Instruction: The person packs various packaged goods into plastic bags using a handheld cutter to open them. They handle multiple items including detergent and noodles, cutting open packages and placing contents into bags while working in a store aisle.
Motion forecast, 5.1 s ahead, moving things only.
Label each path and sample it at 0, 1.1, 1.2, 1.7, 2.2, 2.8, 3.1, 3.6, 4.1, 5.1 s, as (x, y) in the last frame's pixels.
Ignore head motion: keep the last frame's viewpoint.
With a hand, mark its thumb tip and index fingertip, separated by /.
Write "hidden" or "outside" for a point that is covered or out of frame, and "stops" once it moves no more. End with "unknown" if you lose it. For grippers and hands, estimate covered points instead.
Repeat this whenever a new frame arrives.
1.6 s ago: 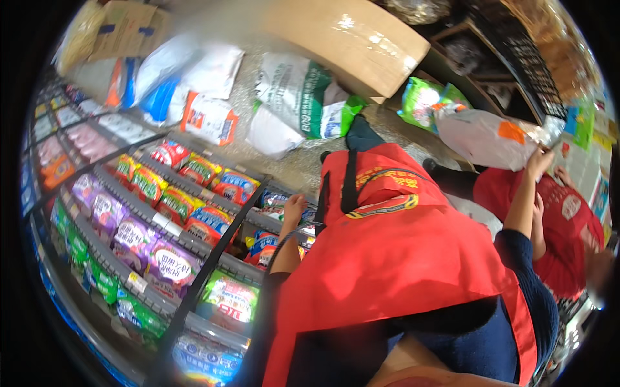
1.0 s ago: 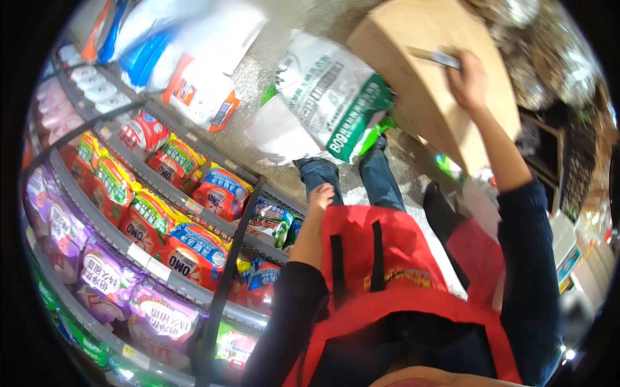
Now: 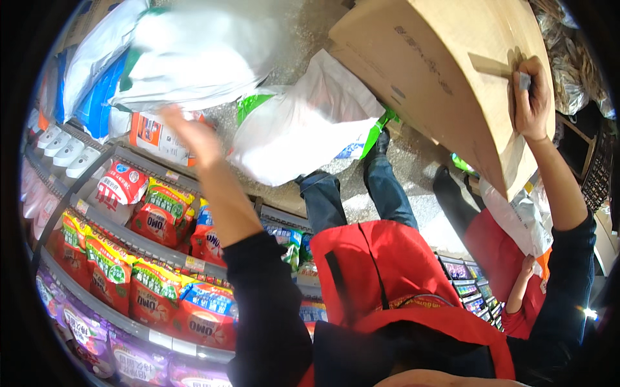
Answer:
handheld metal cutter: (524, 85) (489, 58) (487, 67) hidden hidden hidden (587, 152) (584, 137) hidden hidden
white and orange detergent sack: (302, 126) (296, 251) (307, 272) hidden hidden (435, 46) (412, 38) hidden hidden hidden
white and green detergent sack: (199, 53) (186, 84) (186, 84) (186, 84) (186, 84) hidden hidden hidden hidden hidden
left hand: (189, 103)/(180, 100) (271, 268)/(282, 266) (276, 293)/(287, 291) unknown
right hand: (519, 77)/(519, 69) (500, 67)/(502, 52) (489, 94)/(487, 75) (491, 369)/(497, 354) unknown

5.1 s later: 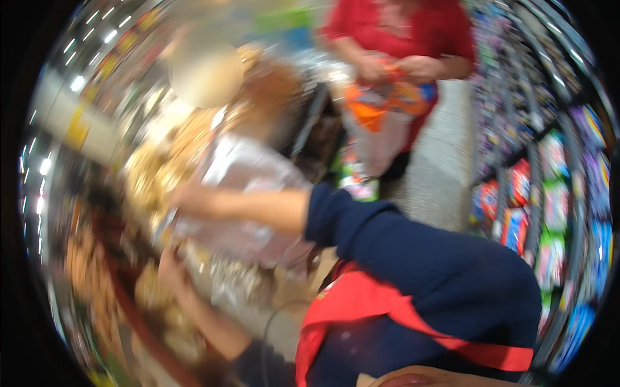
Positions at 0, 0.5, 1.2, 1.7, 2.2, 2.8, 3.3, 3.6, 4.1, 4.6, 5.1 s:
handheld metal cutter: hidden hidden hidden (182, 223) (113, 114) (165, 153) (213, 184) (189, 219) (209, 197) (233, 122) (259, 180)
white and orange detergent sack: (252, 198) (239, 206) (241, 209) (216, 257) (209, 248) (240, 230) (239, 219) (215, 240) (217, 235) (232, 215) (254, 220)
left hand: (175, 253)/(177, 243) (178, 218)/(176, 215) (169, 238)/(170, 242) (168, 241)/(167, 244) (165, 271)/(163, 272) (179, 221)/(178, 214) (190, 219)/(187, 212) (194, 223)/(193, 219) (201, 219)/(197, 213) (214, 247)/(212, 240) (229, 191)/(223, 188)
right hand: (181, 208)/(180, 206) (180, 207)/(181, 199) (223, 247)/(226, 241) (195, 218)/(202, 217) (132, 125)/(144, 123) unknown

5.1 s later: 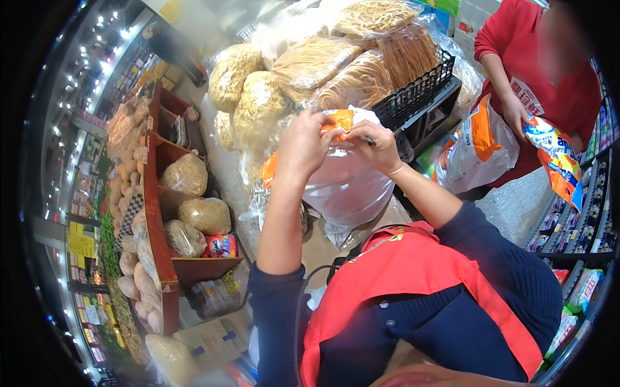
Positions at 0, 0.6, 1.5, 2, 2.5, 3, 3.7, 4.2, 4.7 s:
handheld metal cutter: (365, 139) (361, 164) (398, 91) (379, 69) (347, 68) (367, 65) (388, 98) (387, 111) (384, 114)
white and orange detergent sack: (344, 179) (354, 154) (350, 151) (351, 155) (352, 154) (349, 155) (349, 172) stops
left hand: (332, 134)/(326, 128) (334, 149)/(332, 153) (355, 155)/(351, 151) (327, 93)/(322, 93) (308, 85)/(314, 83) (330, 85)/(333, 89) (350, 104)/(348, 105) (355, 150)/(360, 141) (359, 127)/(355, 128)
right hand: (353, 143)/(353, 136) (371, 171)/(377, 180) (390, 110)/(393, 109) (370, 84)/(373, 89) (339, 91)/(338, 81) (352, 81)/(354, 82) (370, 119)/(372, 121) (376, 122)/(374, 133) (371, 125)/(370, 128)

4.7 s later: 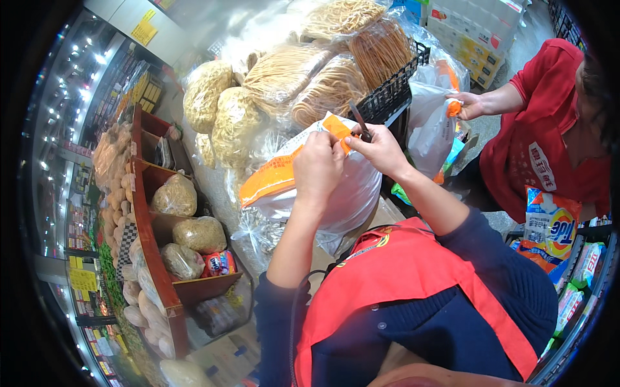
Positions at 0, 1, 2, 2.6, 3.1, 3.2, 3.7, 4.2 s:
handheld metal cutter: (360, 123) (361, 114) (363, 116) (377, 118) (259, 181) (260, 186) (275, 194) (289, 219)
white and orange detergent sack: (329, 184) (331, 182) (330, 181) (308, 183) (316, 184) (316, 176) (316, 177) (313, 181)
left hand: (335, 141)/(331, 141) (324, 135)/(321, 132) (316, 126)/(318, 128) (265, 211)/(262, 194) (259, 208)/(255, 205) (263, 207)/(258, 206) (270, 213)/(269, 215) (269, 216)/(264, 215)
right hand: (348, 137)/(348, 139) (346, 130)/(347, 135) (344, 133)/(344, 126) (360, 140)/(363, 125) (287, 187)/(281, 183) (280, 191)/(282, 188) (290, 200)/(296, 211) (302, 220)/(309, 231)

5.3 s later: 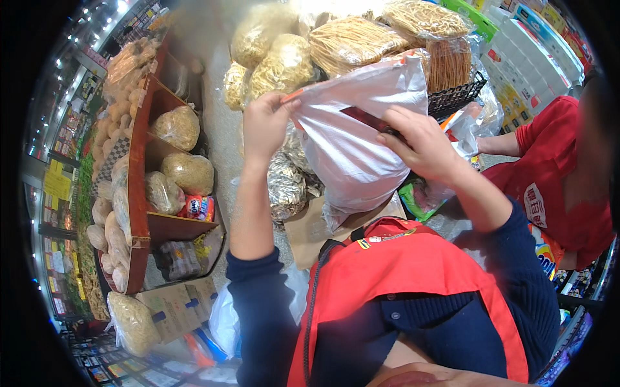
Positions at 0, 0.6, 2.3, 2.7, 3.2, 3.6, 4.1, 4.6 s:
handheld metal cutter: (369, 120) (301, 116) hidden hidden (476, 60) (441, 102) (379, 169) (318, 230)
white and orange detergent sack: (360, 140) (361, 147) (370, 142) (378, 148) (366, 140) (361, 144) (356, 133) (346, 158)
left hand: (303, 104)/(295, 101) (297, 94)/(285, 94) (386, 125)/(370, 129) (392, 151)/(376, 157) (389, 172)/(377, 164) (302, 86)/(294, 78) (293, 65)/(293, 64) (310, 270)/(311, 268)
right hand: (380, 136)/(385, 128) (329, 122)/(332, 115) (382, 38)/(395, 36) (467, 78)/(467, 76) (480, 70)/(482, 67) (353, 86)/(355, 81) (380, 85)/(376, 82) (337, 233)/(341, 227)

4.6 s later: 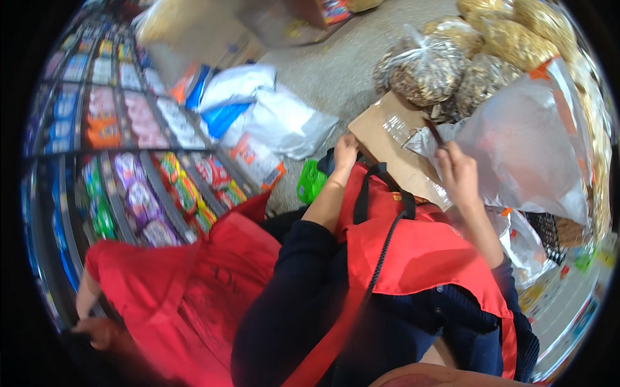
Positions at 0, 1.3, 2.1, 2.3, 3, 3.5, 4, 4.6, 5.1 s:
handheld metal cutter: (435, 134) (269, 44) (280, 54) (282, 56) (279, 54) (287, 56) (276, 59) (258, 69) (245, 79)
white and green detergent sack: (286, 124) (286, 124) (286, 124) (286, 124) (285, 118) (276, 120) (211, 98) (202, 98) (193, 90)
left hand: (352, 137)/(353, 137) (271, 179)/(273, 179) (328, 148)/(329, 147) (329, 152)/(329, 150) (325, 156)/(326, 155) (319, 153)/(320, 151) (238, 125)/(245, 124) (214, 122)/(220, 120) (197, 135)/(200, 135)
right hand: (442, 155)/(446, 157) (273, 43)/(279, 45) (285, 61)/(290, 58) (286, 55)/(289, 55) (280, 56)/(286, 54) (288, 56)/(292, 56) (276, 58)/(283, 60) (255, 77)/(260, 76) (247, 80)/(249, 78)

